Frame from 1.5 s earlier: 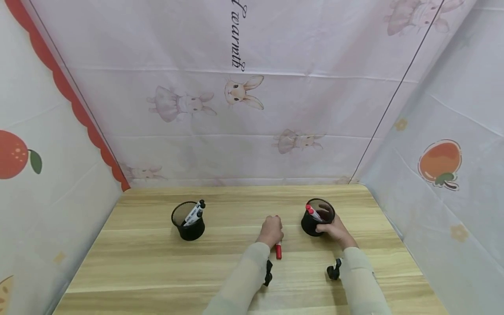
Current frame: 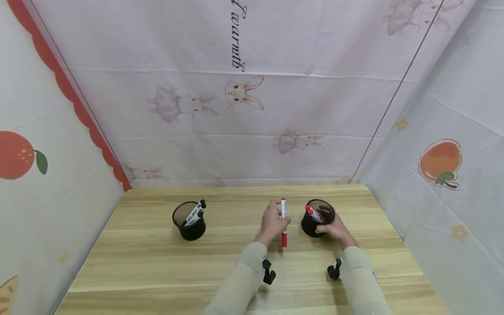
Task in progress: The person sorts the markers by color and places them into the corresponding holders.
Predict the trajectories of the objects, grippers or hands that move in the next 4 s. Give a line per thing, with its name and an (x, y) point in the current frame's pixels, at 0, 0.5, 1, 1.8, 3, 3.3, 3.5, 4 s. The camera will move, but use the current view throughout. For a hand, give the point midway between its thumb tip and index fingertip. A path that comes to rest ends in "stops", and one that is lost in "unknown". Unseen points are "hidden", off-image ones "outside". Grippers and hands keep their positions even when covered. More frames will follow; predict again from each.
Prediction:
white marker with red cap: (284, 222) (287, 218) (289, 213) (295, 210) (298, 203) (301, 205) (303, 205) (309, 209)
left hand: (281, 209) (284, 206) (283, 202) (287, 203) (288, 199) (291, 199) (293, 198) (298, 201)

